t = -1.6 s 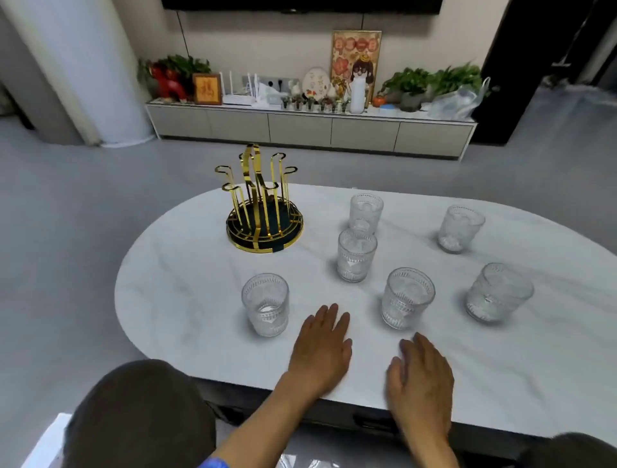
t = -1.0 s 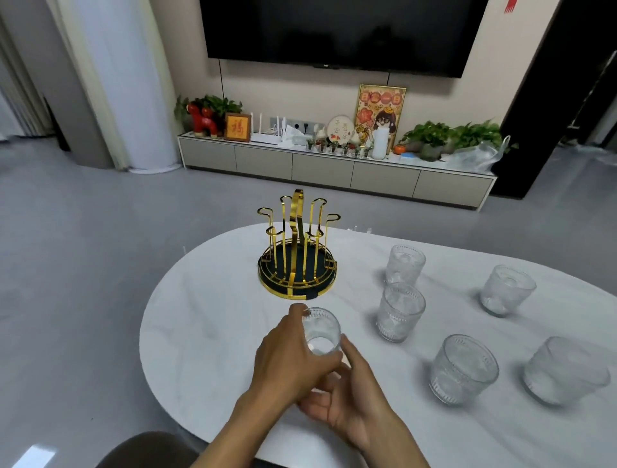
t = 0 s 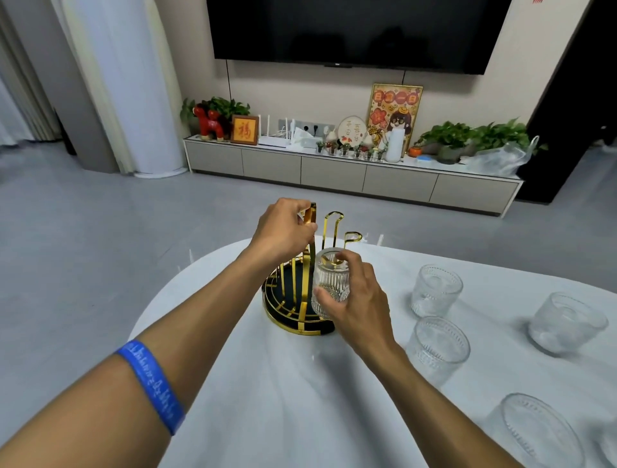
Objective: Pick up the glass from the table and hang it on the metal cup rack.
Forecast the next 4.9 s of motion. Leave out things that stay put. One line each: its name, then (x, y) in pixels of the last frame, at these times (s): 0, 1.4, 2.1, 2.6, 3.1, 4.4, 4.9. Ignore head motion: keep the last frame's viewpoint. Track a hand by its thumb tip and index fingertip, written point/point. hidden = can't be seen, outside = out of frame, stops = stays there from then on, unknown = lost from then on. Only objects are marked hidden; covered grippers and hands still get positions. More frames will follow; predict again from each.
clear ribbed glass: (332, 283) (340, 297) stops
clear ribbed glass: (532, 436) (499, 352) (369, 254) (368, 263) stops
clear ribbed glass: (436, 351) (436, 351) (436, 351) (436, 351) (457, 357) (339, 234) (341, 231)
left hand: (313, 224)/(305, 200) (554, 404)/(519, 322) (318, 223)/(329, 207) (371, 244)/(375, 221) (476, 382)/(447, 315) (317, 217)/(322, 202) (381, 243)/(387, 219)
right hand: (318, 287)/(338, 254) (529, 340)/(501, 341) (360, 260)/(364, 225) (415, 279)/(414, 254) (484, 361)/(470, 380) (333, 236)/(343, 219) (434, 261)/(428, 257)

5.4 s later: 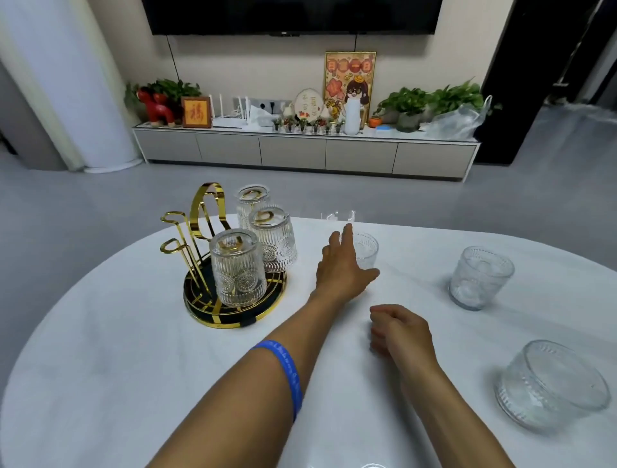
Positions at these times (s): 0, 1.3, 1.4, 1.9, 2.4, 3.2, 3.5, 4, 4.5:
clear ribbed glass: (362, 253) (114, 239) (118, 237) (159, 259) (173, 270) stops
clear ribbed glass: (550, 386) (550, 386) (550, 386) (550, 386) (550, 386) (526, 377) (345, 289) (87, 165) (162, 213)
left hand: (377, 273)/(347, 228) (142, 261)/(98, 192) (146, 260)/(102, 192) (182, 283)/(152, 220) (182, 292)/(132, 211) (424, 405)/(416, 320) (306, 297)/(309, 286) (98, 160)/(58, 128) (180, 223)/(164, 184)
right hand: (376, 319)/(369, 314) (175, 202)/(176, 182) (194, 212)/(189, 194) (214, 230)/(192, 196) (257, 260)/(240, 213) (495, 365)/(563, 355) (331, 292)/(365, 260) (196, 189)/(199, 177) (219, 201)/(200, 183)

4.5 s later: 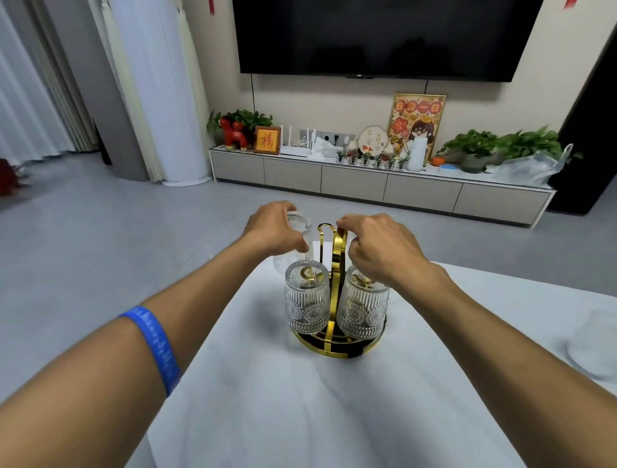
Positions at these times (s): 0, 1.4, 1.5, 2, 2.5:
clear ribbed glass: (596, 345) (612, 339) (605, 334) (466, 199) (308, 175)
left hand: (310, 250)/(294, 212) (489, 401)/(473, 363) (485, 386)/(479, 359) (429, 215)/(404, 200) (317, 173)/(296, 139)
right hand: (363, 236)/(339, 217) (567, 341)/outside (562, 331)/(603, 327) (437, 212)/(432, 186) (328, 245)/(325, 230)

